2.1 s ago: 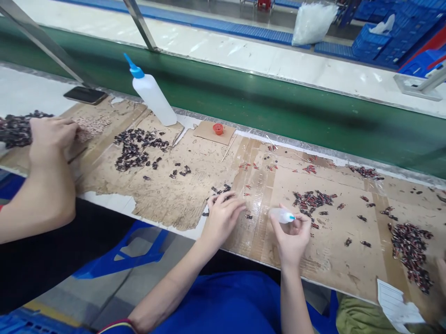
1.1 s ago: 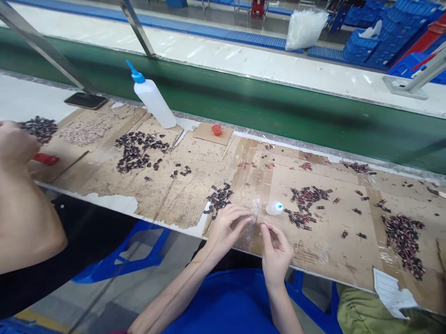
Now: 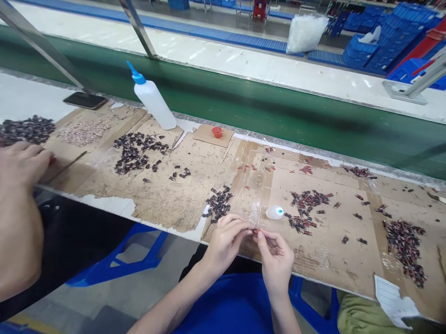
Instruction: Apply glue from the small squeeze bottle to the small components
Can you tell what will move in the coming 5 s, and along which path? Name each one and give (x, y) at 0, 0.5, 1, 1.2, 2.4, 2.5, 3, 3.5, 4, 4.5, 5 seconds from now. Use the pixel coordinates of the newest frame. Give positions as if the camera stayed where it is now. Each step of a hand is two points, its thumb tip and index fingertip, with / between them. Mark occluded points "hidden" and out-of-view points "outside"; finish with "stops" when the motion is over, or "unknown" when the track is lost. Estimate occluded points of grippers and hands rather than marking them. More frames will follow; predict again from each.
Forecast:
small glue squeeze bottle with blue tip: (275, 212) (275, 212) (275, 212) (275, 212) (298, 227) (298, 228) (294, 226) (279, 226) (276, 225) (277, 226) (282, 226)
small black component: (254, 232) (254, 232) (253, 234) (272, 233) hidden hidden hidden hidden hidden hidden hidden
left hand: (249, 229)/(255, 231) (249, 231)/(257, 232) (251, 235)/(255, 235) (265, 234)/(269, 228) (244, 213)/(249, 213) (240, 210)/(246, 211) (245, 221)/(247, 221) (245, 221)/(251, 214) (246, 220)/(250, 213) (245, 219)/(249, 216) (244, 219)/(248, 219)
right hand: (258, 233)/(256, 234) (256, 235)/(254, 235) (256, 236)/(260, 225) (277, 236)/(278, 229) (293, 229)/(291, 221) (292, 228)/(293, 222) (292, 223)/(291, 221) (273, 220)/(272, 224) (269, 219)/(269, 223) (270, 220)/(269, 225) (277, 219)/(276, 223)

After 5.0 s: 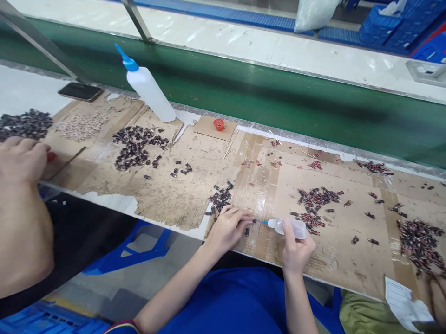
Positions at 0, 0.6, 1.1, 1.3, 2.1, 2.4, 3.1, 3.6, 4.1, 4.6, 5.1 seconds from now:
small glue squeeze bottle with blue tip: (289, 227) (285, 216) (283, 217) (283, 217) (283, 217) (283, 217) (283, 217) (283, 217) (290, 227) (303, 234) (279, 231)
small black component: (254, 221) (252, 223) (255, 226) (256, 227) (256, 228) (252, 232) (253, 238) hidden hidden hidden hidden
tiny red piece: hidden hidden (266, 233) (265, 230) (258, 228) (254, 232) (255, 238) hidden hidden hidden hidden
left hand: (249, 218)/(252, 217) (251, 182)/(252, 184) (262, 230)/(266, 234) (254, 228)/(259, 227) (252, 232)/(259, 230) (250, 234)/(255, 234) (251, 240)/(256, 239) (240, 233)/(258, 233) (247, 227)/(261, 232) (245, 226)/(254, 223) (248, 224)/(253, 217)
right hand: (284, 220)/(282, 223) (272, 215)/(293, 209) (265, 239)/(265, 232) (268, 235)/(264, 230) (261, 233)/(257, 229) (257, 237)/(252, 234) (258, 240)/(255, 236) (306, 233)/(316, 224) (276, 226)/(286, 222) (303, 229)/(298, 226) (275, 224)/(274, 230)

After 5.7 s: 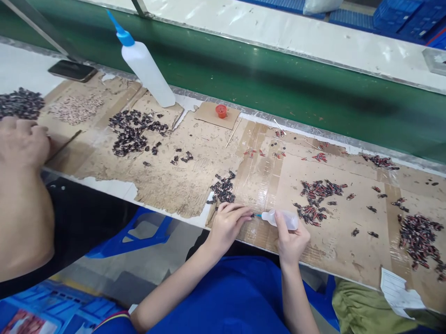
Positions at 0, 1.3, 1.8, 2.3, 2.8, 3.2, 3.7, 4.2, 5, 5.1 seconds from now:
small glue squeeze bottle with blue tip: (282, 219) (280, 207) stops
small black component: (252, 215) (252, 218) (252, 218) (251, 217) (251, 222) (251, 228) (253, 230) (250, 232) stops
tiny red piece: hidden hidden (263, 214) (258, 217) (253, 222) (253, 226) (255, 228) (252, 229) stops
left hand: (250, 214)/(254, 212) (243, 156)/(247, 158) (257, 205)/(261, 209) (246, 217)/(252, 215) (246, 219)/(250, 221) (248, 227)/(251, 228) (248, 232)/(253, 231) (244, 232)/(251, 234) (246, 235)/(250, 235) (246, 235)/(251, 235)
right hand: (276, 212)/(274, 216) (269, 213)/(296, 215) (262, 223)/(268, 214) (260, 223)/(258, 219) (255, 223)/(253, 223) (254, 229)/(256, 228) (257, 232)/(256, 233) (253, 234)/(253, 235) stops

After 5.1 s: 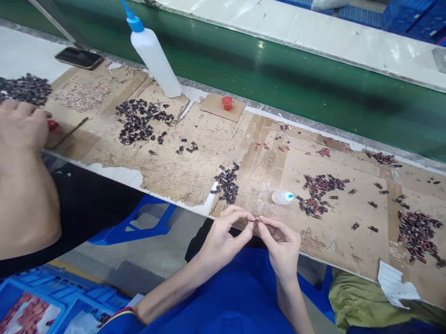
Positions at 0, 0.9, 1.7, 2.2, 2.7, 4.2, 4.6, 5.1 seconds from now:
small glue squeeze bottle with blue tip: (282, 197) (282, 197) (315, 211) (309, 214) (296, 207) (281, 200) (297, 202) (284, 196)
left hand: (250, 223)/(255, 223) (241, 197)/(240, 176) (242, 167)/(243, 169) (252, 200)/(254, 201) (251, 195)/(253, 199) (251, 193)/(254, 191) (250, 193)/(254, 192) (257, 146)/(261, 145)
right hand: (259, 225)/(258, 220) (274, 203)/(290, 186) (313, 212)/(314, 208) (309, 210)/(306, 207) (290, 203)/(287, 201) (276, 195)/(273, 200) (292, 198)/(290, 200) (272, 198)/(294, 196)

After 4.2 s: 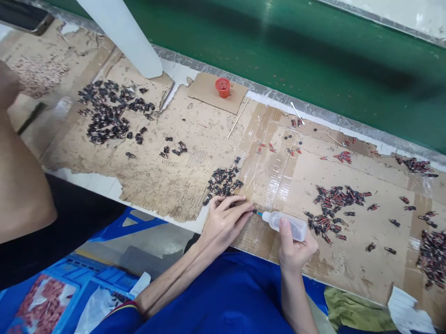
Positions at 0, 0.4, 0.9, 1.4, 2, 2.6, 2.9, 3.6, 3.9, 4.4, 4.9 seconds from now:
small glue squeeze bottle with blue tip: (287, 225) (308, 228) (292, 219) (291, 220) (291, 220) (291, 220) (291, 220) (291, 220) (291, 220) (291, 220) (307, 233)
small black component: (254, 211) (254, 211) (254, 212) (254, 212) (254, 214) (254, 216) (262, 240) (263, 246) (268, 250) hidden hidden
tiny red piece: hidden hidden hidden hidden (268, 238) (274, 233) (265, 239) (266, 244) (271, 248) hidden hidden
left hand: (251, 210)/(255, 208) (250, 210)/(254, 209) (260, 148)/(265, 146) (257, 173)/(259, 179) (264, 235)/(266, 236) (251, 213)/(255, 215) (256, 240)/(265, 239) (259, 251)/(266, 250) (266, 252)/(269, 251) (232, 200)/(243, 198) (251, 212)/(256, 216)
right hand: (281, 218)/(277, 220) (301, 222)/(298, 220) (276, 219)/(304, 218) (284, 245)/(313, 255) (269, 246)/(273, 239) (273, 241)/(272, 233) (268, 244)/(266, 237) (266, 250)/(263, 246) (271, 254)/(269, 254) (306, 232)/(321, 219) (291, 233)/(308, 229)

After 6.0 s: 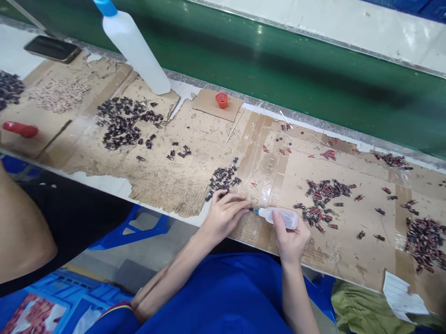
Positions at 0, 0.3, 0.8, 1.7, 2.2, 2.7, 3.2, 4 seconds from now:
small glue squeeze bottle with blue tip: (281, 217) (284, 219) (281, 219) (290, 205) stops
small black component: (252, 209) (251, 209) (251, 209) (250, 208) (250, 209) (251, 210) (258, 222) (261, 226)
tiny red piece: (254, 184) (254, 184) (254, 184) (255, 189) (259, 219) (265, 216) (261, 220) (263, 224)
left hand: (248, 207)/(252, 207) (248, 205)/(250, 208) (247, 205)/(250, 208) (254, 190)/(257, 193) (257, 220)/(259, 221) (247, 208)/(252, 209) (253, 222)/(260, 222) (258, 229)/(261, 227)
right hand: (274, 211)/(273, 212) (278, 211)/(276, 213) (276, 211)/(274, 212) (280, 224)/(303, 222) (259, 225)/(260, 220) (267, 220)/(265, 217) (262, 225)/(261, 221) (263, 230)/(263, 227)

